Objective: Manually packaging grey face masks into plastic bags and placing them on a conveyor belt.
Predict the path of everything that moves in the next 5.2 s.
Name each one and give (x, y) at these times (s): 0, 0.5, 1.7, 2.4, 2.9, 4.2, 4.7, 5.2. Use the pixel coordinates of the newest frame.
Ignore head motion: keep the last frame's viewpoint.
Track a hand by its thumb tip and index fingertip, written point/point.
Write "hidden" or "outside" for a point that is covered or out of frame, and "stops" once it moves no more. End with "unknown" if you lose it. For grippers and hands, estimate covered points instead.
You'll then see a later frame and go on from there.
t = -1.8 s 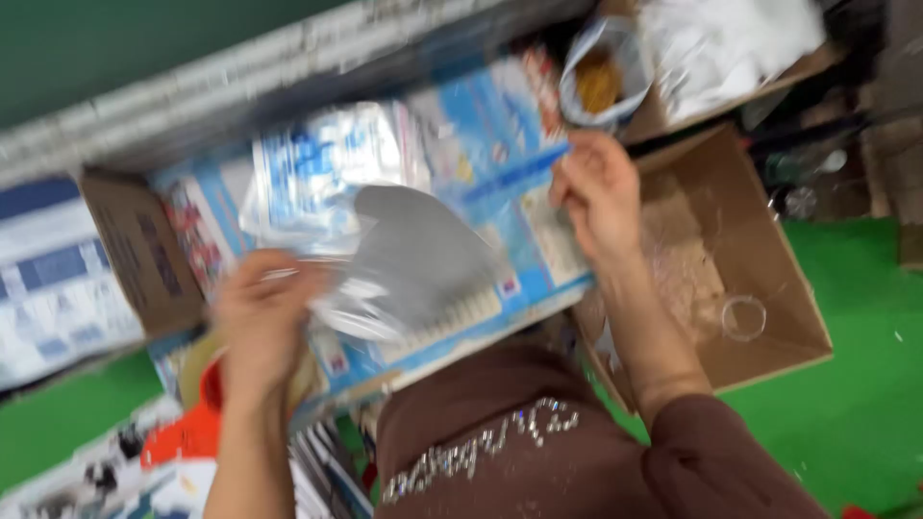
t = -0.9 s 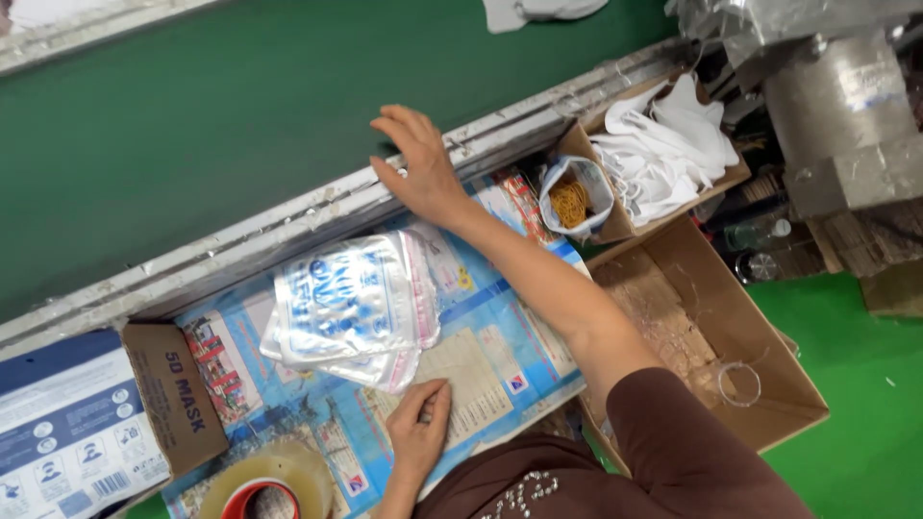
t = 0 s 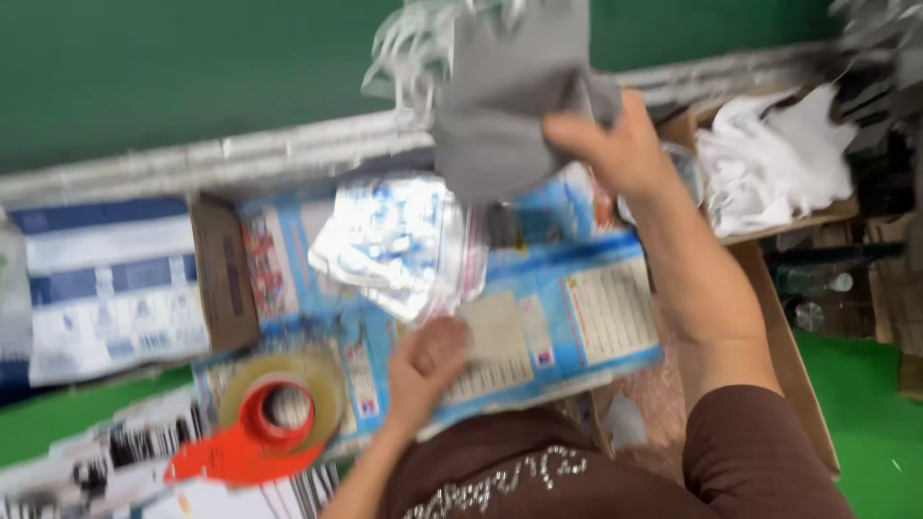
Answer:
stack of grey face masks: (508, 101) (476, 353) (508, 394) (505, 386) (537, 219) (521, 364) (506, 352) (515, 401)
clear plastic bag: (404, 234) (404, 234) (404, 234) (404, 234) (413, 221) (518, 365) (512, 338) (514, 381)
left hand: (467, 354)/(450, 319) (483, 372)/(454, 311) (491, 403)/(488, 370) (501, 388)/(503, 348) (448, 244)/(437, 224) (535, 390)/(519, 332) (498, 356)/(483, 351) (510, 384)/(484, 300)
right hand: (550, 129)/(542, 102) (486, 369)/(480, 305) (501, 380)/(495, 351) (502, 375)/(491, 332) (517, 243)/(503, 237) (529, 372)/(513, 328) (572, 344)/(572, 355) (502, 315)/(498, 294)

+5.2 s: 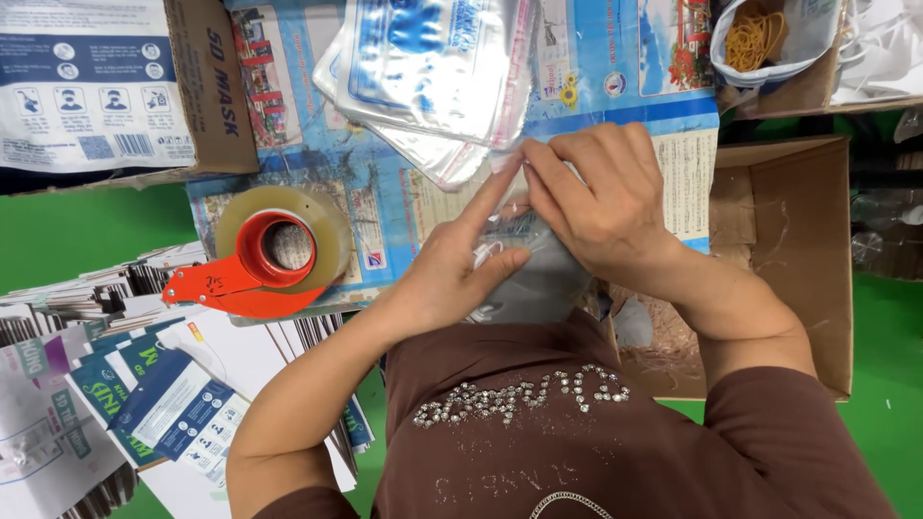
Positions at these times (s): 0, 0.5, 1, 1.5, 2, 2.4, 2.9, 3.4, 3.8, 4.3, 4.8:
stack of grey face masks: (531, 277) (527, 229) (570, 227) (544, 294) (550, 221) outside outside stops
clear plastic bag: (531, 257) (523, 215) (566, 214) (538, 283) (545, 221) outside outside stops
left hand: (525, 260)/(510, 151) (495, 207)/(503, 170) (522, 170)/(549, 156) (457, 235)/(477, 228) (471, 213)/(460, 199) outside (541, 226)/(544, 215) (538, 228)/(541, 219) (537, 226)/(541, 217) (533, 224)/(538, 214) (530, 223)/(534, 214)
right hand: (532, 173)/(532, 142) outside (687, 205)/(682, 190) (597, 217)/(592, 212) (611, 138)/(616, 99) (598, 128)/(597, 107) outside outside outside outside outside

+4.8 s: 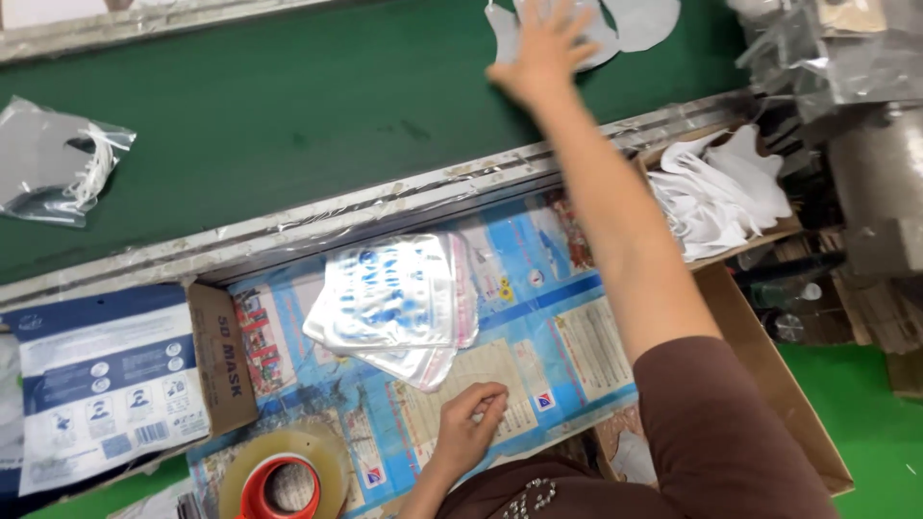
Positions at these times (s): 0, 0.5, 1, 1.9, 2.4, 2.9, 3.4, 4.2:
stack of grey face masks: (565, 32) (458, 181) (448, 400) (489, 442) (472, 399) (492, 436) (502, 445) (473, 283)
left hand: (502, 401)/(503, 393) (450, 401)/(428, 351) (483, 430)/(455, 390) (487, 452)/(475, 415) (409, 395)/(482, 406) (482, 443)/(479, 400) (478, 441)/(483, 405) (422, 292)/(418, 292)
right hand: (494, 76)/outside (511, 195)/(498, 169) (479, 420)/(464, 366) (494, 426)/(476, 390) (505, 427)/(482, 387) (485, 414)/(475, 384) (493, 410)/(479, 383) (464, 310)/(465, 286)

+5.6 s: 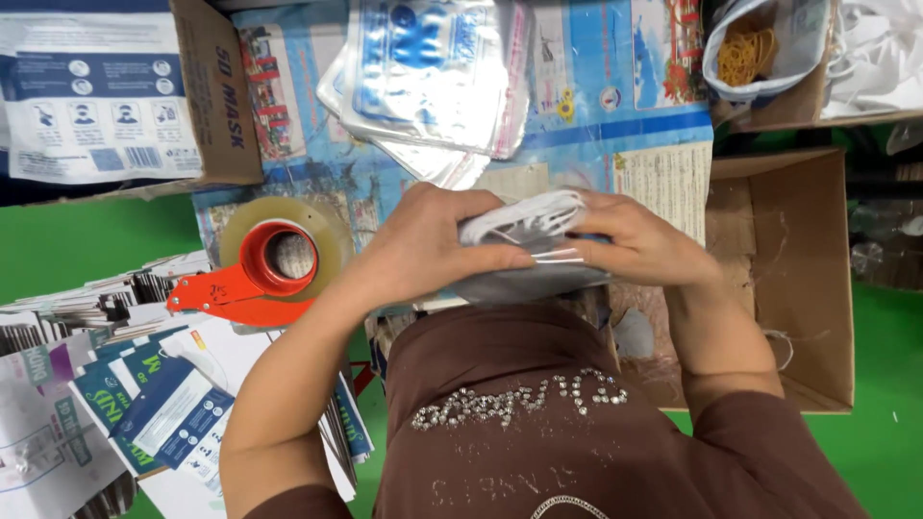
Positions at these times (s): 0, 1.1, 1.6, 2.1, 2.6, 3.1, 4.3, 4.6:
stack of grey face masks: (531, 245) (521, 274) (511, 255) (542, 283) (528, 308) (527, 230) hidden hidden
clear plastic bag: (531, 252) (514, 251) (508, 239) (543, 259) (524, 303) (519, 235) hidden hidden
left hand: (524, 265)/(508, 230) (506, 237)/(484, 159) (474, 225)/(480, 184) (505, 248)/(524, 216) (434, 281)/(452, 290) (465, 214)/(450, 208) (512, 231)/(514, 226) (513, 230)/(514, 223)
right hand: (542, 277)/(517, 239) (506, 180)/(503, 148) outside (618, 258)/(602, 205) (592, 245)/(580, 247) (640, 132)/(648, 104) outside outside

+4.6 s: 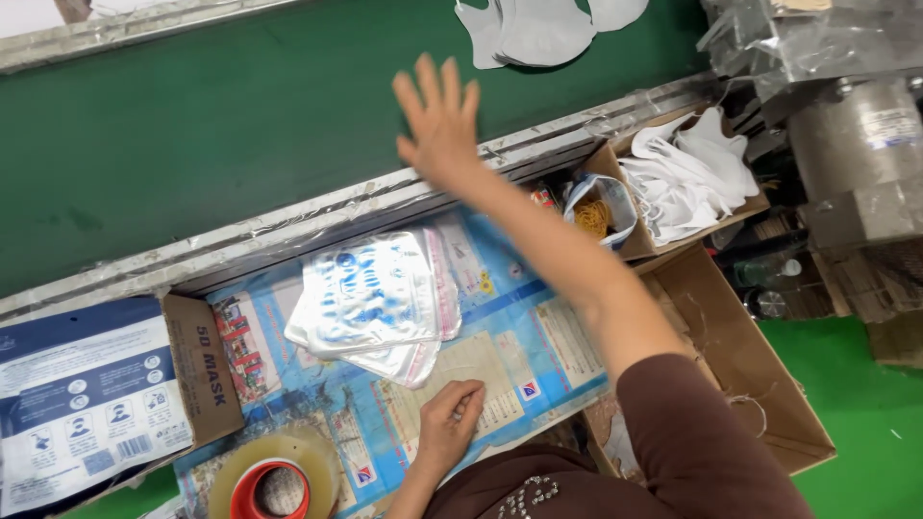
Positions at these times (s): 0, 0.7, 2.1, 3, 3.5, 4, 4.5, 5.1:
stack of grey face masks: (534, 29) (401, 180) (453, 421) (480, 416) (438, 270) (443, 314) (488, 405) (429, 394)
clear plastic bag: (378, 288) (378, 288) (378, 288) (378, 288) (358, 286) (406, 338) (506, 405) (456, 393)
left hand: (481, 395)/(480, 388) (449, 399)/(427, 354) (461, 434)/(455, 402) (475, 434)/(483, 397) (396, 283)/(390, 279) (443, 368)/(438, 356) (492, 421)/(483, 394) (462, 414)/(440, 364)
right hand: (401, 143)/(404, 76) (466, 204)/(449, 170) (467, 402)/(450, 368) (486, 420)/(449, 367) (438, 300)/(438, 275) (459, 342)/(451, 325) (484, 429)/(461, 399) (467, 385)/(458, 373)

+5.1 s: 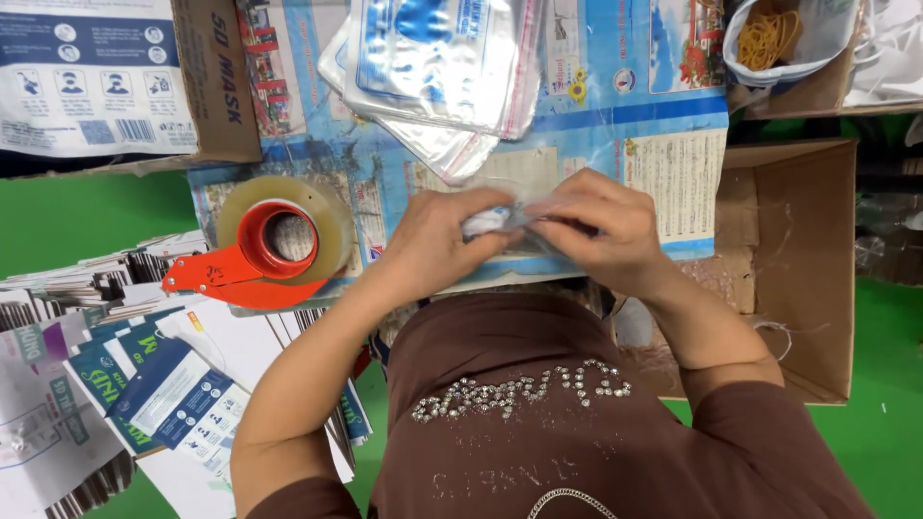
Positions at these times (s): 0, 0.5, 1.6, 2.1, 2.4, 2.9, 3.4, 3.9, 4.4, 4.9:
stack of grey face masks: (516, 234) (521, 266) (546, 254) (558, 312) (555, 314) (543, 271) (387, 109) outside outside outside
clear plastic bag: (522, 231) (535, 231) (550, 233) (559, 301) (553, 309) (543, 266) (379, 97) outside outside outside
left hand: (521, 258)/(517, 188) (517, 226)/(518, 191) (516, 214)/(540, 188) (494, 252)/(527, 225) (466, 274)/(482, 285) (470, 263)/(462, 256) outside (516, 202)/(519, 194) (509, 203)/(514, 194) (516, 204)/(522, 195)
right hand: (538, 226)/(534, 208) (539, 201)/(542, 181) (736, 294)/(738, 290) (602, 255)/(593, 230) (610, 257)/(606, 254) (605, 208)/(621, 187) (590, 175)/(592, 153) outside outside outside

